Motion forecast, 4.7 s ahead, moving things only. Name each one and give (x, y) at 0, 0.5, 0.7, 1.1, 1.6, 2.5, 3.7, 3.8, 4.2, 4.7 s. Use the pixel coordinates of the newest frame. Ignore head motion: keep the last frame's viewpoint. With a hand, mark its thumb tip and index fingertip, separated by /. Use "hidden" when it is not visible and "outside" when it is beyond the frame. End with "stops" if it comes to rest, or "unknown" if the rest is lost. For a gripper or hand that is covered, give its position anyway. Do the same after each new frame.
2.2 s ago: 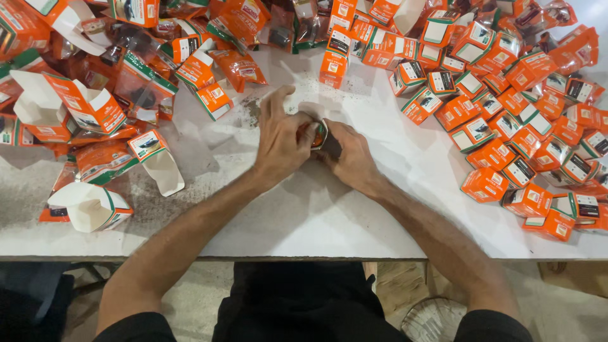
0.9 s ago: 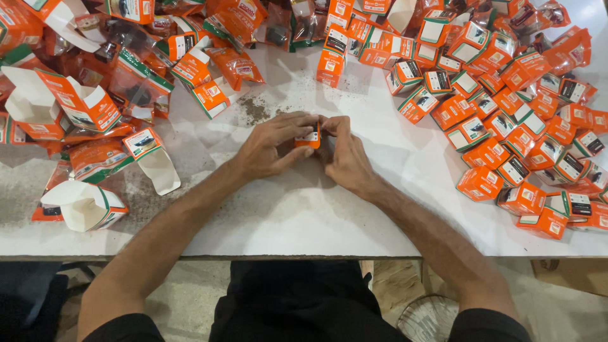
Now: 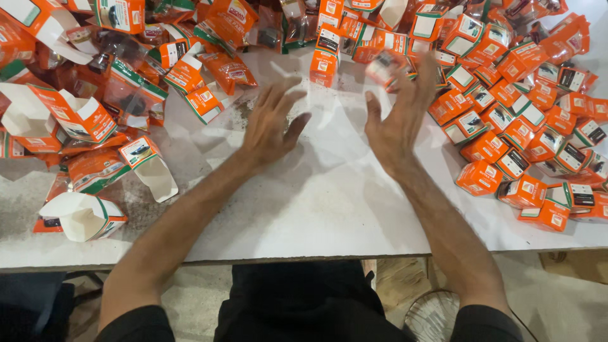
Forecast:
small orange carton: (323, 67) (340, 111) (310, 127) (313, 132) (324, 138) (309, 135) (309, 135) (311, 138) (309, 137) (443, 55)
orange and clear plastic packet: (229, 71) (229, 71) (232, 65) (265, 61) (315, 134) (301, 127) hidden hidden hidden hidden
left hand: (308, 115)/(304, 92) (322, 113)/(319, 103) (248, 84)/(235, 60) (273, 74)/(261, 60) (311, 145)/(313, 115) (305, 126)/(308, 114) (295, 151)/(303, 138) (290, 154)/(301, 143) (302, 155)/(305, 141) (224, 117)/(207, 94)
right hand: (374, 94)/(395, 67) (337, 118)/(331, 101) (307, 146)/(319, 112) (309, 152)/(312, 125) (318, 150)/(312, 123) (310, 153)/(314, 120) (311, 152)/(317, 131) (312, 153)/(314, 137) (314, 153)/(314, 143) (314, 132)/(322, 102)

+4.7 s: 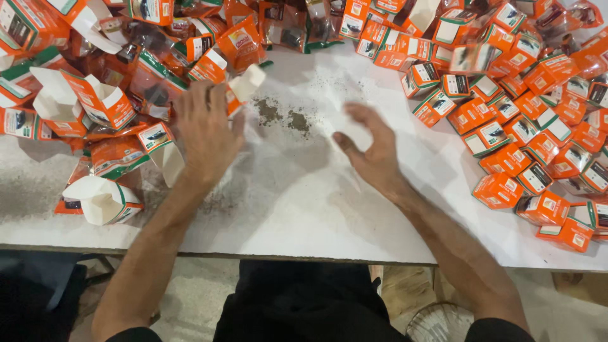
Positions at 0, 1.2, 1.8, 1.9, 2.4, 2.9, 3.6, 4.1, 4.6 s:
small orange carton: (231, 97) (338, 132) (327, 129) (326, 128) (324, 126) (331, 128) (329, 128) (427, 33) (427, 33)
small orange carton: (152, 10) (152, 10) (152, 10) (152, 10) (152, 10) (152, 10) (152, 10) (254, 77) (334, 131)
orange and clear plastic packet: (241, 46) (324, 127) (320, 123) (322, 122) (321, 121) hidden hidden hidden hidden
left hand: (243, 113)/(228, 89) (320, 146)/(333, 123) (321, 123)/(309, 90) (327, 121)/(328, 112) (305, 118)/(319, 116) (322, 125)/(335, 108) (315, 147)/(330, 132) (177, 16)/outside (272, 51)/(279, 2)
right hand: (333, 132)/(344, 102) (324, 150)/(328, 125) (320, 149)/(329, 115) (321, 149)/(336, 112) (327, 147)/(327, 116) (323, 143)/(340, 119) (328, 145)/(338, 124) (339, 120)/(367, 85) (348, 117)/(327, 125)

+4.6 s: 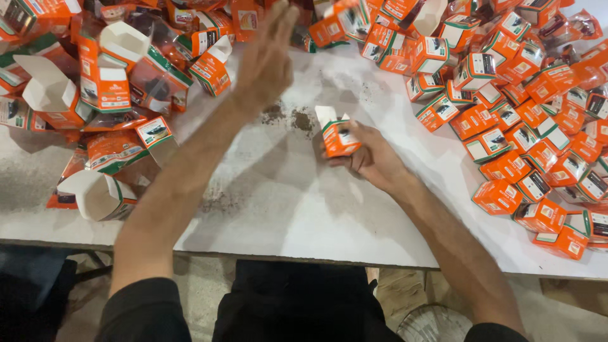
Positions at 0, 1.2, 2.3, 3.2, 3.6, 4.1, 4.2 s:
small orange carton: (340, 138) (331, 139) (327, 136) (328, 138) hidden hidden hidden
small orange carton: (337, 24) (317, 61) (317, 61) (317, 61) (338, 64) (346, 118) (348, 118)
orange and clear plastic packet: (247, 21) (322, 134) hidden hidden hidden hidden hidden
orange and clear plastic packet: (291, 29) (291, 29) (291, 29) (291, 29) (291, 29) (291, 21) (309, 56)
left hand: (281, 56)/(290, 9) (325, 139)/(320, 130) (318, 128)/(329, 109) (318, 153)/(326, 139) (336, 81)/(337, 52) (303, 50)/(308, 16) (306, 71)/(310, 49)
right hand: (354, 124)/(333, 130) (329, 155)/(334, 121) (329, 152)/(332, 132) (329, 150)/(336, 143) (355, 123)/(376, 79) (338, 134)/(354, 106) (340, 135)/(348, 113)

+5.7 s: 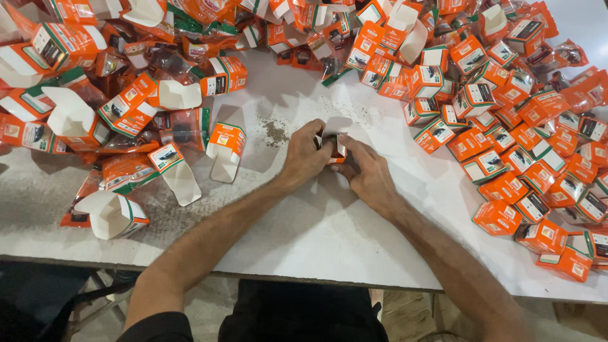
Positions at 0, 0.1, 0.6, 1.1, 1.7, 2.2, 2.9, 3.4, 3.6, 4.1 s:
small orange carton: (333, 149) (333, 150) (333, 151) (343, 154) (456, 101) stops
small orange carton: (226, 143) (226, 143) (226, 143) (226, 143) (233, 135) (345, 157) (343, 155) (343, 156) (340, 155) (327, 154)
orange and clear plastic packet: (181, 128) (181, 128) (181, 128) (181, 128) (181, 128) (182, 123) (338, 159) (338, 153) (331, 150) hidden
left hand: (331, 143)/(331, 137) (330, 145)/(334, 138) (327, 147)/(337, 129) (332, 163)/(335, 154) (242, 150)/(236, 121) (210, 149)/(215, 116) (322, 166)/(334, 152) (333, 150)/(336, 140) (333, 147)/(332, 140) (325, 142)/(316, 142)
right hand: (334, 167)/(340, 137) (336, 167)/(339, 139) (334, 167)/(340, 141) (333, 163)/(351, 144) (348, 147)/(382, 109) (342, 175)/(337, 142) (326, 174)/(336, 151) (328, 175)/(336, 151) (327, 175)/(335, 151) (326, 173)/(336, 140)

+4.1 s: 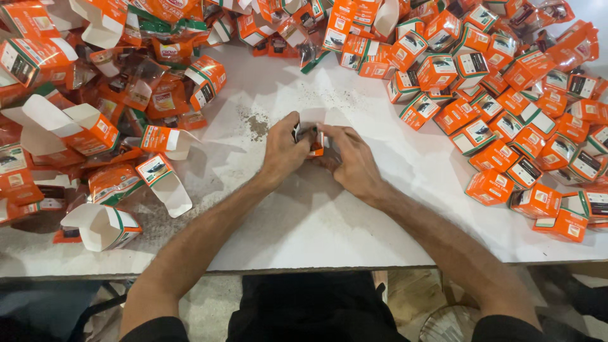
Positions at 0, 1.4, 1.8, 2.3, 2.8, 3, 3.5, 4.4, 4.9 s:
small orange carton: (314, 143) (321, 145) (323, 147) (375, 84) (412, 63) stops
small orange carton: (205, 82) (205, 82) (205, 82) (205, 82) (307, 142) (313, 134) stops
orange and clear plastic packet: hidden hidden hidden hidden hidden hidden hidden (284, 71) (265, 55)
orange and clear plastic packet: hidden (133, 80) (133, 80) (133, 80) (133, 80) (137, 74) (190, 75) (263, 115) (263, 115)
left hand: (313, 131)/(303, 132) (312, 156)/(311, 145) (314, 154)/(312, 148) (276, 112)/(270, 86) (304, 128)/(301, 130) (205, 83)/(182, 78) (225, 99)/(226, 82) (277, 93)/(281, 59) (270, 76)/(263, 36)
right hand: (316, 162)/(322, 127) (314, 159)/(331, 134) (316, 158)/(329, 132) (354, 110)/(383, 75) (326, 154)/(317, 114) (314, 153)/(325, 114) (311, 153)/(323, 118) (312, 157)/(318, 124) (317, 155)/(323, 122)

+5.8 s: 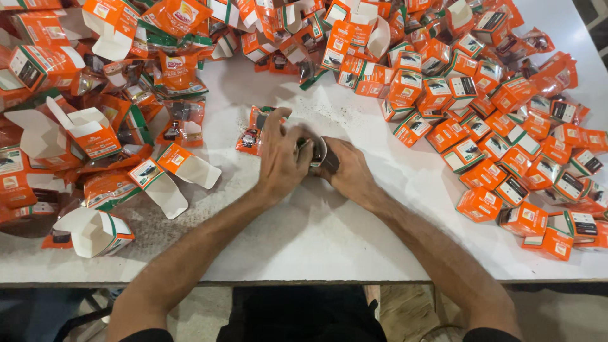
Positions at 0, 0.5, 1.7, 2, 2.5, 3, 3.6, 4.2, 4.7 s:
small orange carton: (320, 155) (310, 154) (318, 154) (316, 153) (383, 130) stops
small orange carton: (177, 160) (177, 160) (177, 160) (177, 160) (179, 144) (321, 151) (335, 158) (324, 156) (310, 151)
orange and clear plastic packet: (258, 130) (258, 130) (258, 130) (258, 130) (258, 130) (263, 121) (320, 153) (313, 152) (302, 146)
left hand: (310, 147)/(308, 137) (307, 147)/(306, 144) (309, 163)/(310, 155) (302, 170)/(311, 164) (200, 146)/(192, 122) (297, 131)/(280, 110) (316, 169)/(323, 165) (314, 146)/(305, 129) (310, 152)/(314, 142)
right hand: (312, 172)/(318, 139) (314, 170)/(316, 146) (313, 171)/(327, 143) (320, 174)/(321, 133) (313, 158)/(333, 115) (317, 166)/(327, 129) (317, 171)/(320, 143) (313, 171)/(321, 140) (316, 171)/(314, 143)

